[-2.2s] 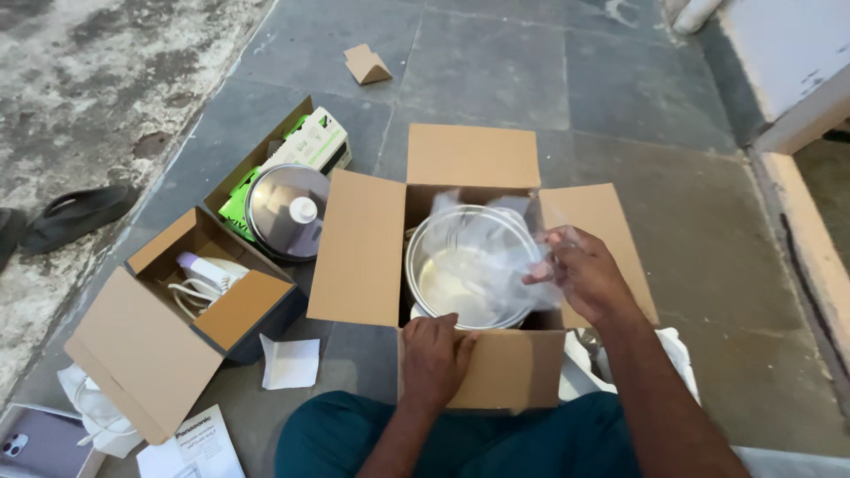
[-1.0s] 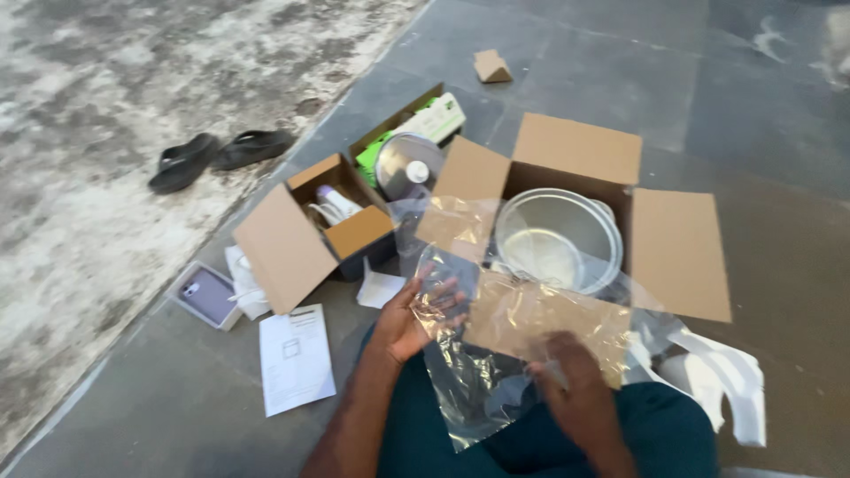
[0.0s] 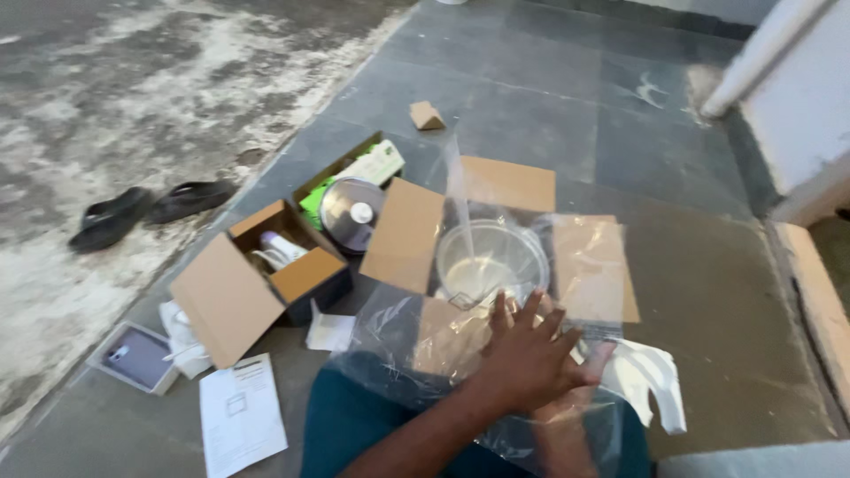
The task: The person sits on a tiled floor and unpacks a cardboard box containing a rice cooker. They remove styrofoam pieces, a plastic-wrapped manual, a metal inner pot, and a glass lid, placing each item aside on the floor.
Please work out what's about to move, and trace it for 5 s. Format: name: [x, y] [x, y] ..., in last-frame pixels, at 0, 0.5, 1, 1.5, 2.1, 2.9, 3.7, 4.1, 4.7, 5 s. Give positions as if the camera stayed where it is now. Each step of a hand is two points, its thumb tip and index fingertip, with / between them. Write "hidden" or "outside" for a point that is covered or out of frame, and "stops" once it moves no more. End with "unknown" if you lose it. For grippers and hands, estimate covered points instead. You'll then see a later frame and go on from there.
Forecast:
clear plastic bag: [491, 332] [490, 375] [475, 386] [486, 336] [432, 336] [438, 326] [412, 316] [384, 360] [368, 378] [345, 394]
left hand: [595, 379]/[580, 324] [467, 355]/[447, 316] [406, 302]/[400, 300] [390, 374]/[376, 362] [432, 220]/[428, 231] [332, 250]/[344, 251] [311, 238]/[305, 231] [297, 260]/[314, 260] [279, 280]/[301, 255] [267, 287]/[283, 262]
right hand: [611, 346]/[541, 304] [613, 341]/[565, 310] [576, 371]/[568, 345] [589, 255]/[583, 257] [522, 313]/[542, 299] [526, 346]/[518, 337] [490, 422]/[476, 392] [434, 438]/[401, 410] [489, 395]/[486, 358] [462, 377]/[468, 356]

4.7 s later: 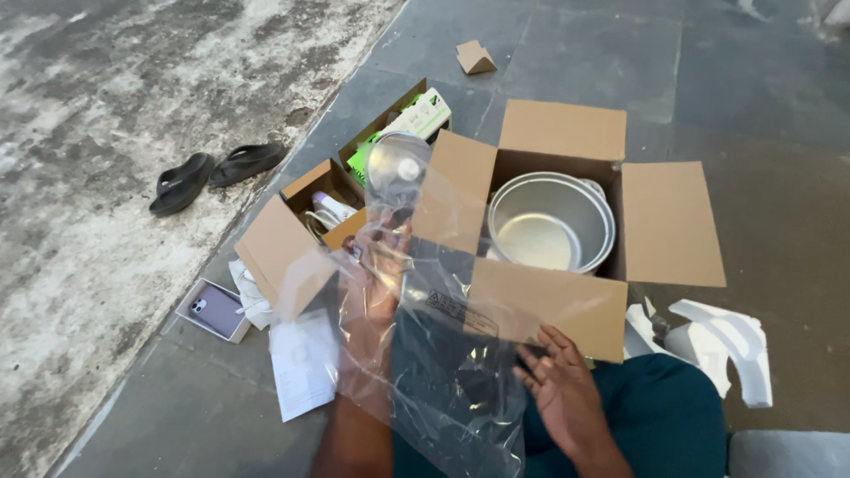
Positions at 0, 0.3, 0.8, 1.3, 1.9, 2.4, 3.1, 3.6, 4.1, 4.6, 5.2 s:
clear plastic bag: [425, 339] [403, 353] [448, 347] [462, 358] [471, 338] [468, 316] [503, 321] [509, 319] [507, 318] [502, 335] [497, 324]
left hand: [338, 243]/[358, 218] [327, 250]/[341, 225] [323, 302]/[323, 292] [354, 317]/[354, 290] [362, 318]/[358, 273] [383, 301]/[375, 267] [403, 305]/[395, 256] [404, 304]/[397, 252] [408, 302]/[399, 250] stops
right hand: [549, 361]/[546, 324] [520, 342]/[527, 321] [563, 321]/[557, 294] [564, 325]/[560, 273] [572, 322]/[564, 292] [571, 316]/[567, 276] [617, 329]/[615, 273] stops

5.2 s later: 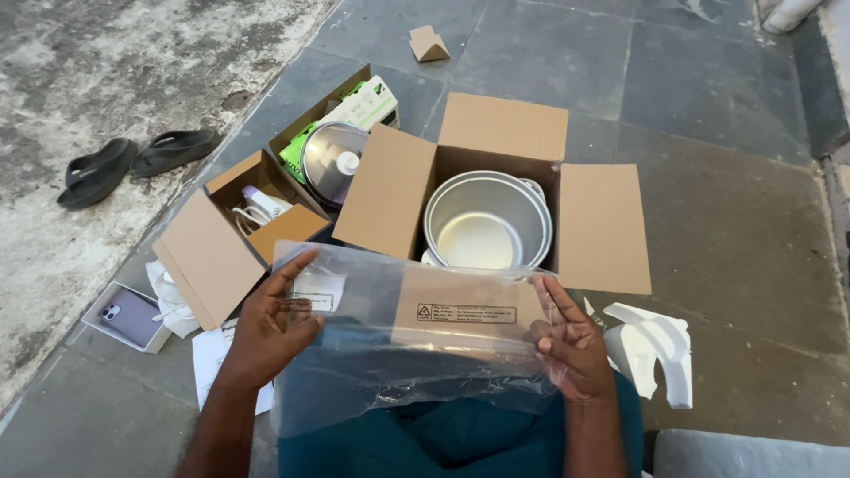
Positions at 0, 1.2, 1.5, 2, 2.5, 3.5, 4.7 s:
clear plastic bag: [418, 339] [414, 335] [413, 341] [414, 345] [410, 343] [410, 341] [389, 372]
left hand: [321, 323]/[316, 255] [320, 325]/[309, 254] [322, 328]/[306, 252] [319, 309]/[293, 267] [301, 263]/[302, 265] [311, 261]/[314, 247] [265, 346]/[273, 338]
right hand: [542, 343]/[546, 281] [538, 341]/[545, 282] [536, 326]/[534, 287] [526, 279]/[527, 270] [531, 280]/[543, 266] [536, 278]/[537, 275] [524, 389]/[508, 372]

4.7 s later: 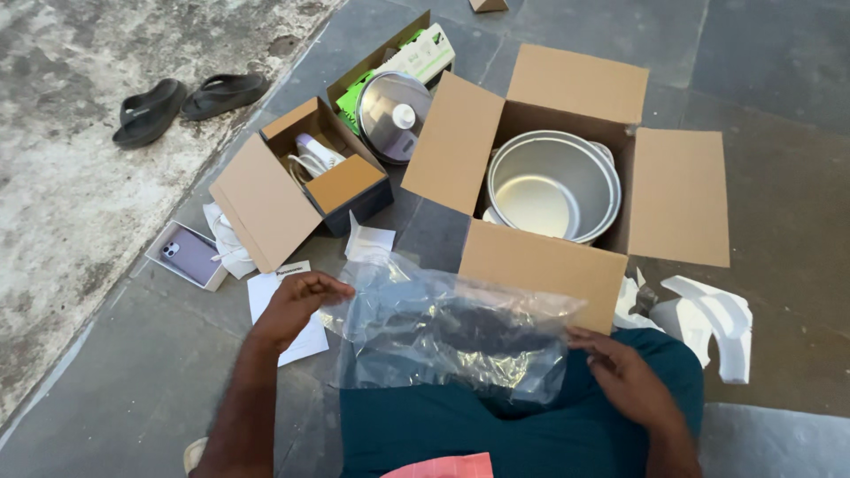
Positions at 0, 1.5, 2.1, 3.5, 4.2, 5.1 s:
clear plastic bag: [454, 332] [496, 287] [504, 283] [502, 241] [499, 244] [491, 262]
left hand: [333, 297]/[341, 289] [376, 224]/[382, 212] [387, 209]/[393, 202] [396, 176]/[389, 146] [445, 268]/[447, 269] [437, 276]/[438, 270]
right hand: [589, 360]/[572, 342] [644, 261]/[638, 252] [633, 265]/[643, 243] [478, 290]/[476, 273] [455, 285]/[454, 276] [524, 218]/[525, 212]

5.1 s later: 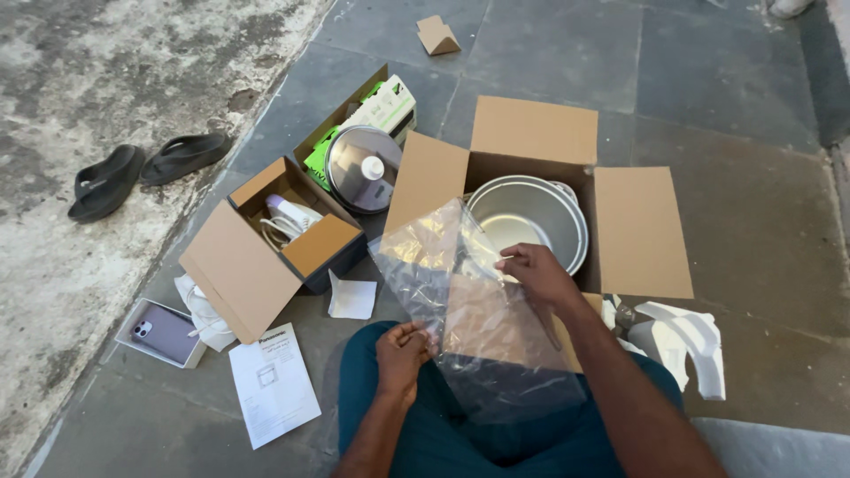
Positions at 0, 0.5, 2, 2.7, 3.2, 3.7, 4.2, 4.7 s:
clear plastic bag: [475, 312] [475, 311] [469, 289] [484, 290] [475, 282] [474, 282] [507, 304] [523, 274]
left hand: [424, 333]/[424, 325] [419, 325]/[421, 317] [401, 219]/[404, 220] [431, 290]/[427, 288] [433, 283]/[431, 285] [418, 252]/[415, 245] [431, 234]/[445, 231] [435, 227]/[455, 221]
right hand: [501, 267]/[502, 258] [492, 230]/[486, 232] [504, 271]/[500, 237] [520, 249]/[519, 246] [524, 272]/[505, 256] [573, 300]/[561, 292] [634, 286]/[620, 285] [598, 312]/[588, 263]

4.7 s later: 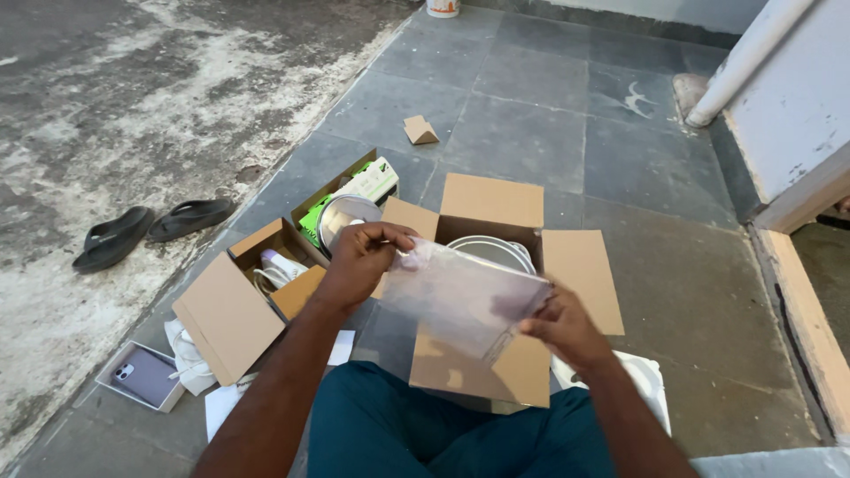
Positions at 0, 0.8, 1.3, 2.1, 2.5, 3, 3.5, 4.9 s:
clear plastic bag: [462, 295] [450, 336] [454, 341] [459, 359] [466, 365] [456, 384] [449, 360] [286, 384]
left hand: [392, 255]/[407, 249] [424, 350]/[418, 318] [429, 361]/[426, 340] [426, 360]/[428, 344] [417, 357]/[415, 335] [432, 368]/[438, 353] [419, 350]/[425, 340] [248, 411]/[245, 400]
right hand: [521, 326]/[515, 288] [493, 338]/[483, 335] [501, 367]/[503, 346] [502, 362]/[489, 348] [512, 356]/[497, 352] [489, 351]/[480, 358] [483, 371]/[471, 355] [323, 380]/[325, 348]

